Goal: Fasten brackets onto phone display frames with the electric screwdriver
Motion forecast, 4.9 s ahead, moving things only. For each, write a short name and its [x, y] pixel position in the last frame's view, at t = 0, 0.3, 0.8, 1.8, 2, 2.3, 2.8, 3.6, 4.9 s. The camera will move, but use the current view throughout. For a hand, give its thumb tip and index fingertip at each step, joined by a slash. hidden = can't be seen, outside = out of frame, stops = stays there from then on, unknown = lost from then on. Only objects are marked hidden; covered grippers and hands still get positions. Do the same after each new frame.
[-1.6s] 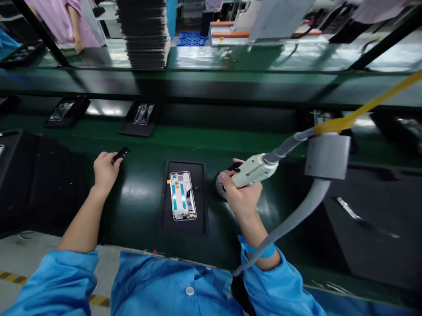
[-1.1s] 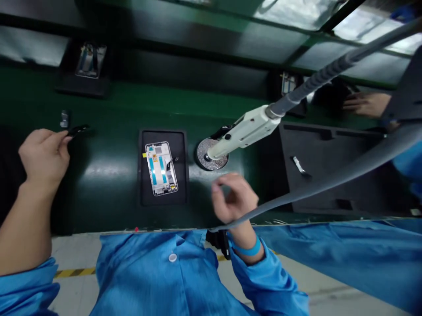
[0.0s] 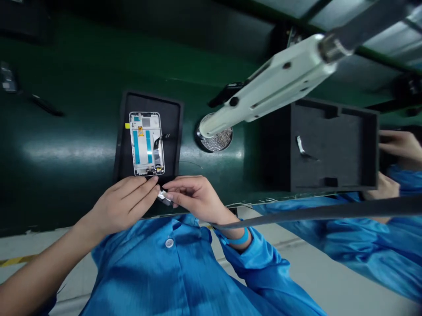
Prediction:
white electric screwdriver: [274, 83] [274, 83] [274, 83] [274, 83] [274, 83] [274, 83] [274, 83] [274, 83] [291, 113]
small black bracket: [164, 197] [154, 186] [162, 182] [162, 182] [162, 182] [159, 178] [157, 164] [156, 161] [150, 155]
left hand: [150, 197]/[161, 191] [146, 187]/[152, 185] [152, 185]/[157, 187] [158, 177]/[164, 179] [154, 179]/[158, 176] [154, 182]/[157, 174] [154, 163]/[149, 158] [152, 164]/[151, 160] [171, 186]/[174, 160]
right hand: [164, 197]/[161, 190] [170, 173]/[166, 170] [166, 160]/[165, 163] [172, 156]/[171, 158] [172, 156]/[171, 154] [166, 181]/[163, 178] [161, 162]/[164, 165] [169, 171]/[157, 160] [194, 126]/[211, 98]

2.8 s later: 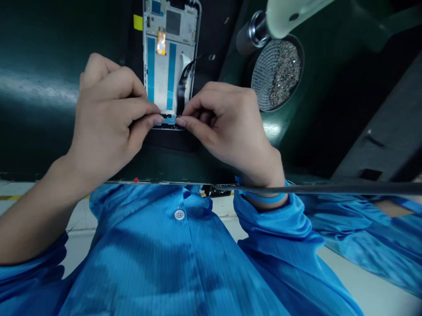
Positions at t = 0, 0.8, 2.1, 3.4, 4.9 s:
white electric screwdriver: [297, 11] [297, 11] outside hidden [282, 92]
small black bracket: [169, 121] [167, 117] [155, 106] stops
left hand: [164, 120]/[156, 111] [161, 120]/[158, 114] [181, 154]/[197, 117] [183, 152]/[188, 127] [153, 135]/[171, 129]
right hand: [176, 118]/[179, 124] [183, 134]/[168, 115] [245, 54]/outside [146, 35]/outside [159, 99]/[173, 93]

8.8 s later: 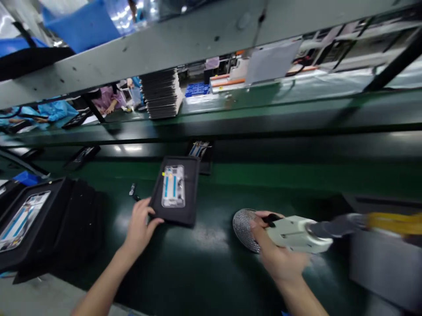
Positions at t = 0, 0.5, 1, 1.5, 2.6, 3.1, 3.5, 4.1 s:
white electric screwdriver: [293, 233] [277, 229] [274, 227] [273, 225] [266, 214] stops
black tray with phone display frame: [175, 188] [157, 151] [144, 154] stops
black tray with phone display frame: [200, 153] [200, 153] [198, 155] [195, 218] stops
small black bracket: [136, 198] [136, 198] [136, 198] [136, 198] [142, 205] [139, 219] stops
left hand: [159, 214]/[154, 213] [163, 164]/[159, 159] [187, 173]/[182, 170] [169, 245]/[166, 239] [144, 198]/[141, 195] [138, 210]/[136, 207] [144, 220]/[141, 211] [141, 219]/[142, 218]
right hand: [249, 218]/[255, 217] [249, 216]/[251, 213] [251, 218]/[250, 213] [247, 218]/[251, 214] [243, 243]/[250, 230] [207, 235]/[205, 235] [206, 225]/[210, 231] [206, 226]/[211, 225]

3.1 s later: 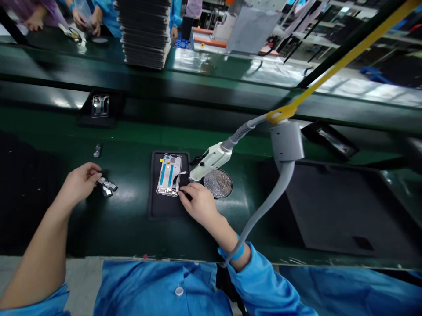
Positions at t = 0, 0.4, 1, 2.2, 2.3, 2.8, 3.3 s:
small black bracket: [107, 184] [109, 186] [112, 183] [176, 219] [175, 214] [178, 220] [176, 200]
small black bracket: [107, 191] [113, 194] hidden [125, 182] stops
left hand: [105, 175]/[101, 172] [114, 184]/[109, 177] [112, 182]/[113, 182] [171, 226]/[175, 218] [168, 222]/[173, 217] [171, 231]/[178, 222] [171, 192]/[168, 195]
right hand: [180, 191]/[178, 191] [179, 184]/[182, 188] [180, 184]/[183, 184] [184, 225]/[179, 221] [183, 221]/[180, 218] [182, 227]/[179, 223] [183, 199]/[180, 199]

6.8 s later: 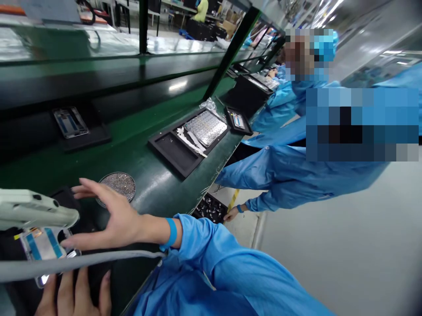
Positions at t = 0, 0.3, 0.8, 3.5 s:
white electric screwdriver: [30, 209] [89, 183] [115, 176] [23, 230]
left hand: [106, 272]/[82, 259] [106, 276]/[86, 260] [109, 276]/[85, 262] [108, 273]/[75, 267]
right hand: [66, 236]/[74, 181] [50, 221]/[65, 202] [89, 196]/[96, 186] outside

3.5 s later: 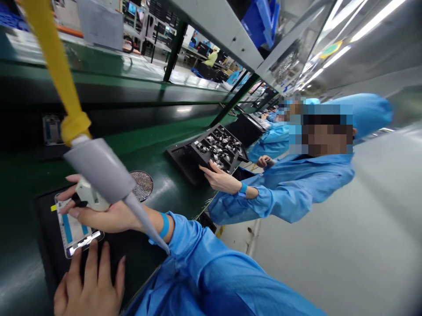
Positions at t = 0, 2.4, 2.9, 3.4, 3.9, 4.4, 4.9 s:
white electric screwdriver: [91, 193] hidden hidden hidden [113, 221] [117, 191] [111, 189]
left hand: [119, 262]/[102, 243] [95, 296]/[85, 283] [119, 270]/[113, 251] [118, 268]/[114, 247] [119, 267]/[116, 249] [80, 266]/[91, 253] [75, 263]/[90, 245]

